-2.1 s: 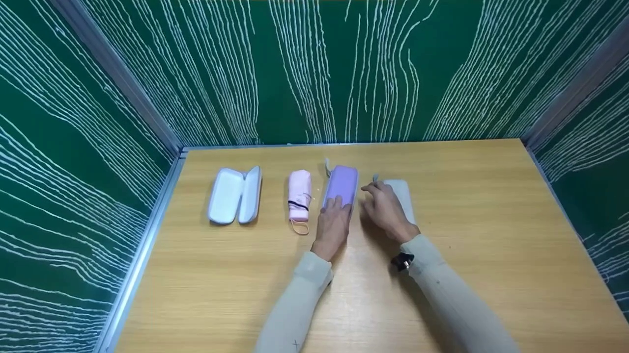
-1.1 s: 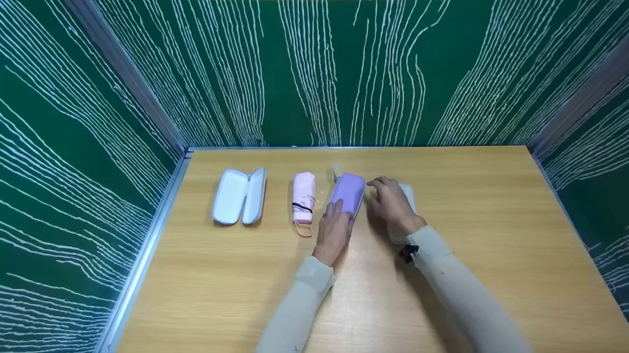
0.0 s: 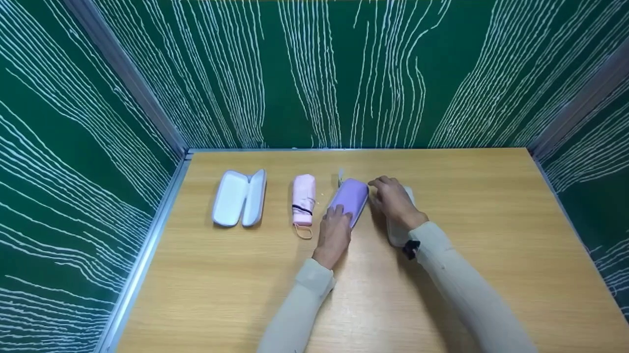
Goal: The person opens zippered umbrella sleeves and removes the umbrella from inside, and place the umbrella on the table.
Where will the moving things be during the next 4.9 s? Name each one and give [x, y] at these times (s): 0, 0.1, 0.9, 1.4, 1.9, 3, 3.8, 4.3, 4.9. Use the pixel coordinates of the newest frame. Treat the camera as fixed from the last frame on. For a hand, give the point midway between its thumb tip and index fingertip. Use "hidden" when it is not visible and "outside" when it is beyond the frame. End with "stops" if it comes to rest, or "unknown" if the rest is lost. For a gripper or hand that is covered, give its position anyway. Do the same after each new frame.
purple zippered umbrella case: [347, 203] [347, 204] [349, 206] [351, 209] [354, 212] [356, 216] stops

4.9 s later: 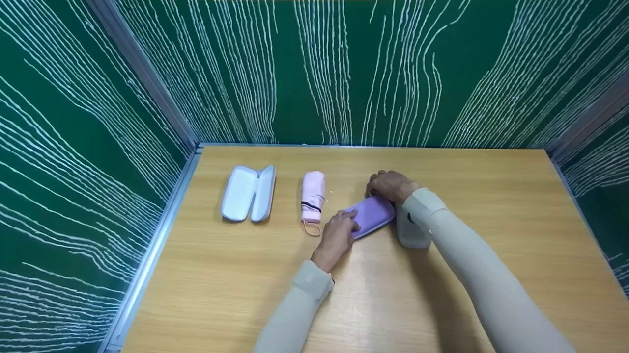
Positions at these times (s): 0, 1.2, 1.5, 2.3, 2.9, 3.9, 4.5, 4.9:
purple zippered umbrella case: [367, 217] [366, 215] [367, 216] [362, 214] [360, 214] [356, 210] stops
right hand: [386, 194] [404, 194] [404, 196] [404, 197] [404, 198] [400, 198] [394, 203] [392, 206]

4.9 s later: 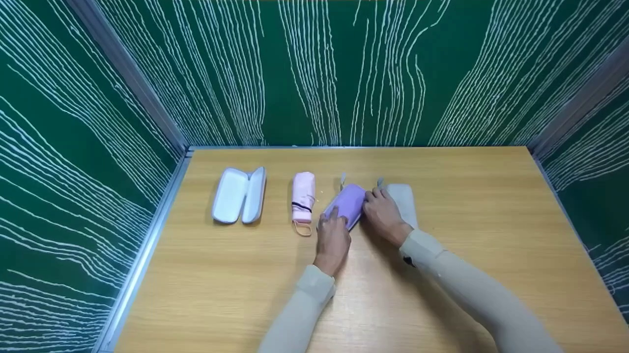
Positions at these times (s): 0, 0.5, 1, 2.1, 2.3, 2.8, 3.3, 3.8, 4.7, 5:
right hand: [381, 204] [381, 205] [381, 208] [378, 208] [377, 209] [373, 211] [371, 212] [371, 213] stops

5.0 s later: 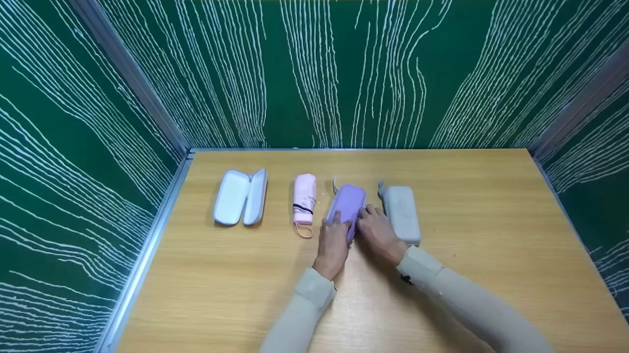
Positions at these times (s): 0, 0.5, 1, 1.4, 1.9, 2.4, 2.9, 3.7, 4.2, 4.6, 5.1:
right hand: [373, 220] [372, 222] [373, 224] [372, 225] [372, 226] [374, 227] [375, 228] [377, 230] [379, 234] stops

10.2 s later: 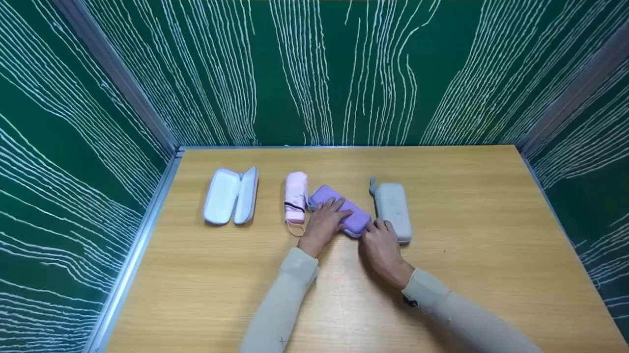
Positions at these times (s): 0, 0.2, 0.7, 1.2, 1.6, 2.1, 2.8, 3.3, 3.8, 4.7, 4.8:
left hand: [361, 216] [362, 217] [362, 217] [363, 217] [363, 216] [361, 215] [354, 212] [351, 213] [352, 212] [346, 212] [346, 212]

